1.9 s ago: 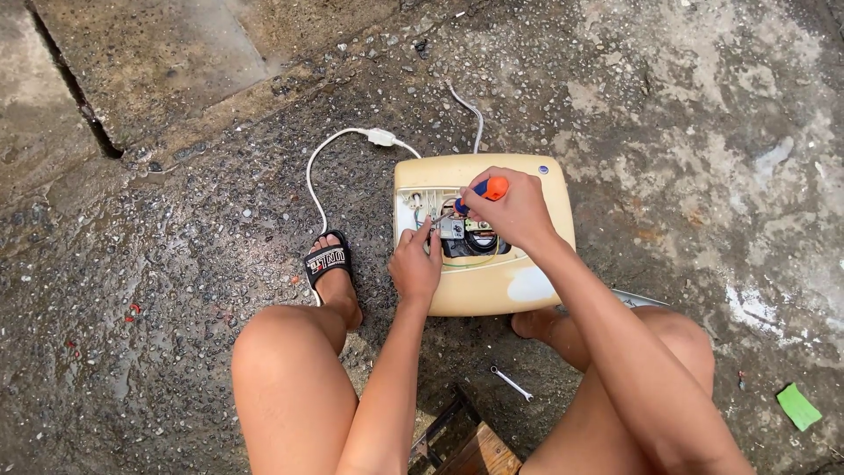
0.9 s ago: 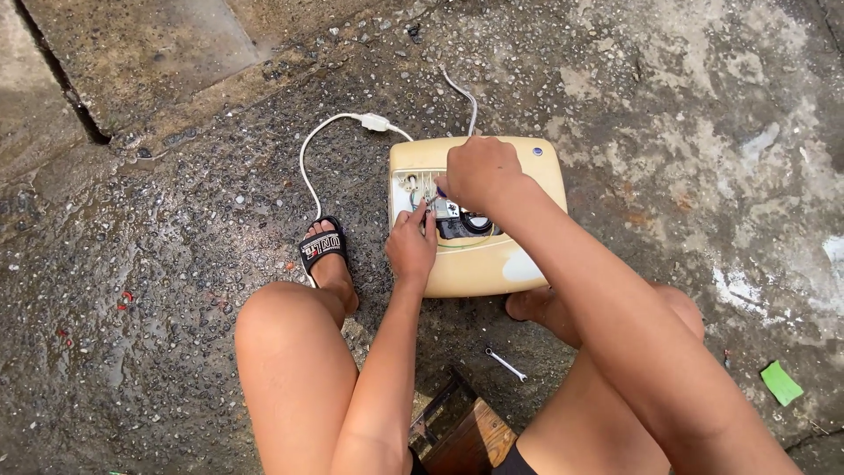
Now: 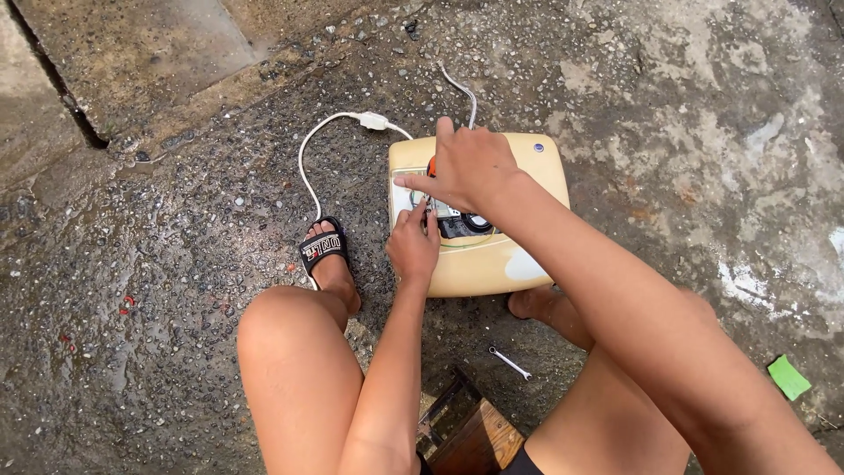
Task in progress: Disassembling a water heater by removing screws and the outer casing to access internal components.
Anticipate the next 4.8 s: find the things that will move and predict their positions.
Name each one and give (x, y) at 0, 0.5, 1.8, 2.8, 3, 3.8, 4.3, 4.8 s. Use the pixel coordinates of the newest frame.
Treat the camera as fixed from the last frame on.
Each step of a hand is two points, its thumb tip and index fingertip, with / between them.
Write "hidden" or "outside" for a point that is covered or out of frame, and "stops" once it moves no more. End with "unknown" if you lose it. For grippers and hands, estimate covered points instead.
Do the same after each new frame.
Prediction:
orange and blue screwdriver: (431, 173) (368, 181) (277, 205) (469, 165) (462, 168) (467, 163) (469, 161) (437, 183)
left hand: (433, 215)/(424, 204) (431, 216)/(424, 206) (291, 207)/(271, 213) (414, 219)/(412, 195) (424, 220)/(420, 200) (425, 217)/(425, 204) (425, 216)/(424, 204) (432, 201)/(435, 167)
right hand: (403, 177)/(455, 150) (428, 202)/(442, 158) (510, 273)/(508, 247) (463, 164)/(469, 151) (460, 164)/(468, 149) (468, 147)/(480, 140) (465, 148)/(480, 143) (455, 182)/(445, 162)

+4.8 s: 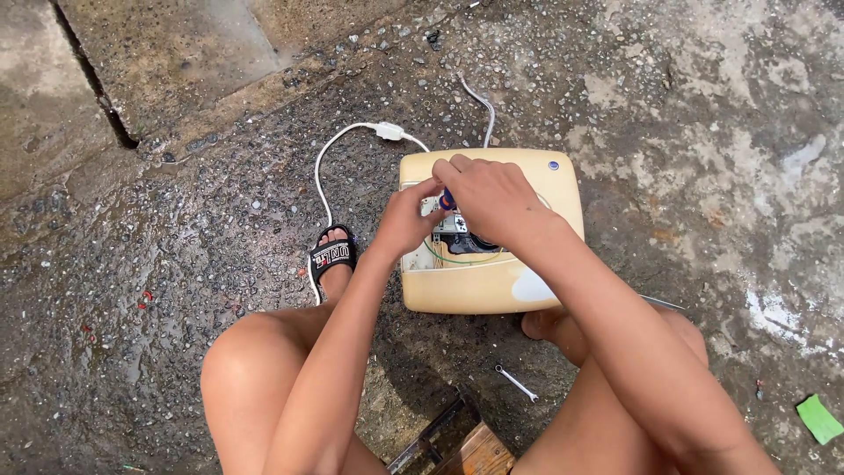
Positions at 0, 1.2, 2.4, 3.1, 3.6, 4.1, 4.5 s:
orange and blue screwdriver: (447, 199) hidden (405, 155) (395, 174) (424, 189) (439, 196) (441, 197)
left hand: (443, 216)/(447, 183) (440, 211)/(437, 205) (444, 197)/(442, 192) (419, 210)/(418, 207) (434, 216)/(437, 214) (433, 217)/(437, 217) (434, 220)/(438, 222)
right hand: (465, 199)/(454, 180) (445, 199)/(442, 179) (752, 241)/(751, 228) (647, 329)/(642, 320) (462, 213)/(468, 148) (445, 190)/(436, 157) (443, 196)/(446, 169)

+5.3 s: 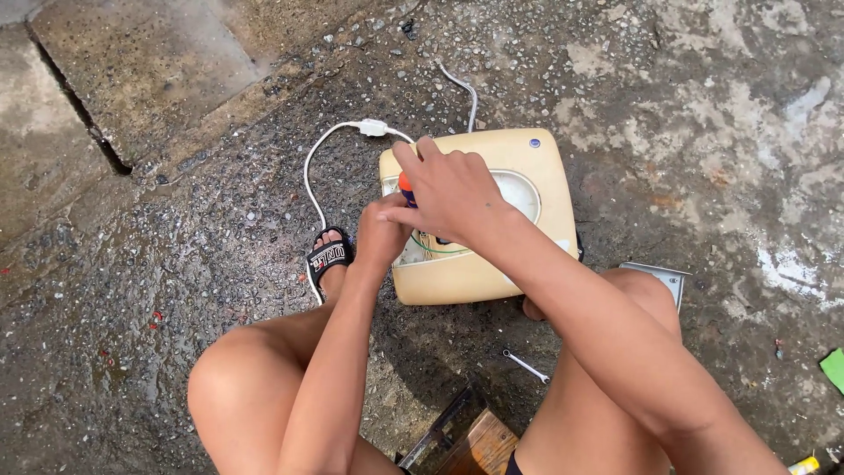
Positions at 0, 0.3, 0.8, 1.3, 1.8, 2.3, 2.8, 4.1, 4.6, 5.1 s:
orange and blue screwdriver: (407, 194) (411, 205) (409, 194) (406, 189) (409, 196) (402, 181) (350, 141) (378, 182) (496, 199) (528, 194)
left hand: (413, 209)/(407, 216) (411, 213)/(409, 226) (408, 212)/(411, 214) (411, 213)/(406, 214) (413, 214)/(407, 215) (410, 204)/(412, 205) (423, 179)/(425, 174) (397, 216)/(401, 217) (418, 221)/(423, 200) (395, 225)/(398, 227)
right hand: (390, 210)/(409, 159) (417, 206)/(403, 177) (418, 209)/(398, 179) (419, 209)/(405, 183) (412, 210)/(406, 175) (441, 193)/(423, 130) (464, 209)/(462, 213) (750, 233)/(748, 219) (496, 190)/(502, 159) (531, 176)/(537, 152)

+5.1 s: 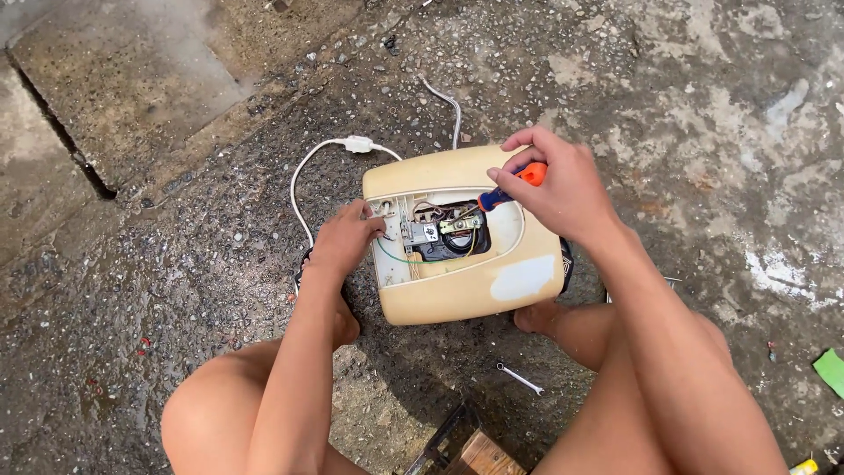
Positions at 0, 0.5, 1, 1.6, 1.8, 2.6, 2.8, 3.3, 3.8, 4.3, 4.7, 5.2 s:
orange and blue screwdriver: (500, 195) (510, 193) (508, 193) (496, 195) (493, 194) (479, 189) (476, 188) (468, 185) (487, 190) (472, 202) (471, 199) (465, 199)
left hand: (377, 231)/(380, 233) (403, 231)/(388, 221) (416, 239)/(413, 203) (473, 215)/(479, 215) (470, 213)/(477, 211) (460, 215)/(463, 217) (464, 215)/(465, 216) (460, 213)/(462, 214) (461, 217)/(467, 217) (464, 216)/(463, 216) (468, 217)/(469, 201) (475, 208)/(468, 201)
right hand: (501, 177)/(506, 153) (505, 184)/(511, 168) (506, 176)/(519, 175) (483, 179)/(500, 178) (475, 179)/(500, 178) (472, 192)/(491, 183) (477, 192)/(494, 180) (454, 181)/(463, 164) (469, 153)/(471, 198) (456, 170)/(503, 180) (477, 173)/(471, 174) (478, 186)/(474, 176)

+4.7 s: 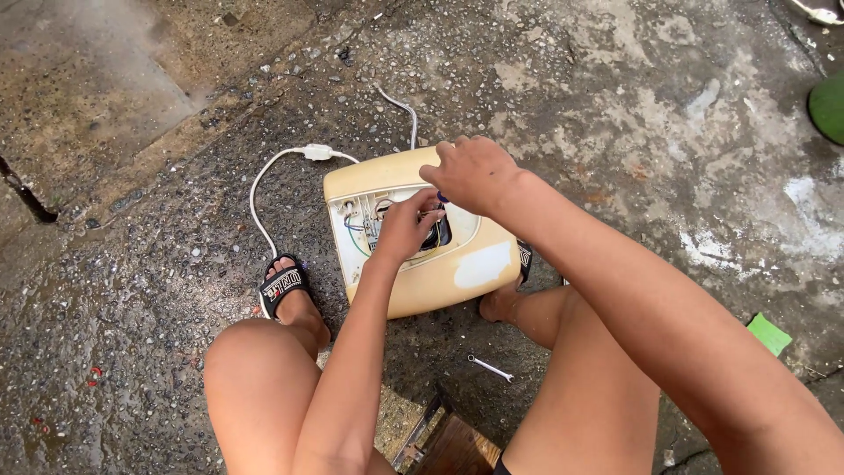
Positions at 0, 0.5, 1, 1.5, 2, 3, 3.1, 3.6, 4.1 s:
left hand: (440, 214)/(440, 200) (446, 206)/(439, 199) (452, 208)/(444, 193) (459, 203)/(447, 193) (449, 196)/(434, 185) (438, 203)/(437, 193) (437, 201)/(437, 190) (450, 201)/(441, 188) (438, 196)/(438, 194)
right hand: (447, 171)/(441, 173) (448, 183)/(444, 175) (444, 187)/(458, 169) (441, 174)/(459, 169) (437, 182)/(449, 168) (458, 192)/(440, 169) (434, 195)/(456, 160) (449, 178)/(458, 162) (444, 188)/(445, 156)

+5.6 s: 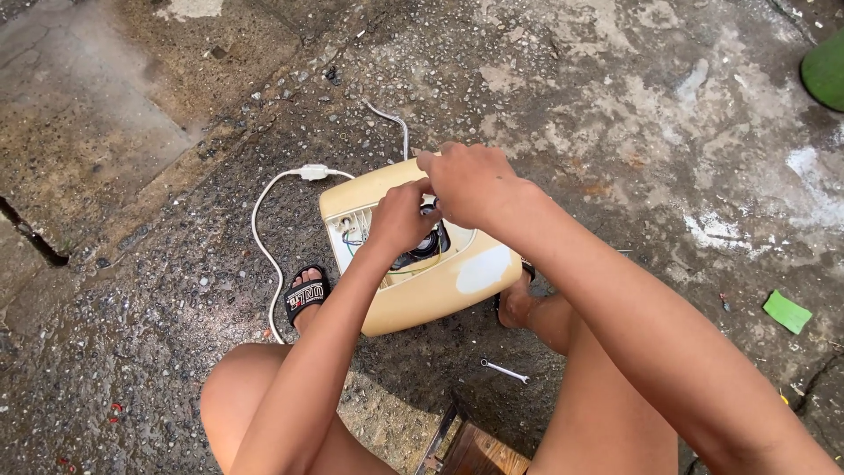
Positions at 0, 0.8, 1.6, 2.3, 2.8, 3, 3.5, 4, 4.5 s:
orange and blue screwdriver: hidden hidden (426, 182) (345, 162) (342, 162) (335, 160) (330, 174) (332, 176) (302, 179)
grey cover plate: (614, 264) (614, 264) (614, 264) (614, 264) (614, 264) (614, 264) (600, 291) (603, 279) (603, 279)
small metal screw: hidden hidden hidden (433, 204) (456, 197) hidden hidden hidden hidden
left hand: (436, 213)/(432, 200) (425, 211)/(424, 206) (439, 195)/(427, 188) (372, 165)/(370, 164) (346, 152)/(356, 160) (345, 151)/(354, 159) (325, 161)/(335, 173) (330, 161)/(335, 172) (329, 179)/(324, 176)
right hand: (443, 203)/(444, 174) (435, 202)/(442, 171) (478, 186)/(476, 158) (442, 217)/(435, 209) (474, 201)/(466, 205) (580, 187)/(576, 194) (582, 331)/(575, 344) (584, 292)/(579, 294) (592, 205)/(584, 199)

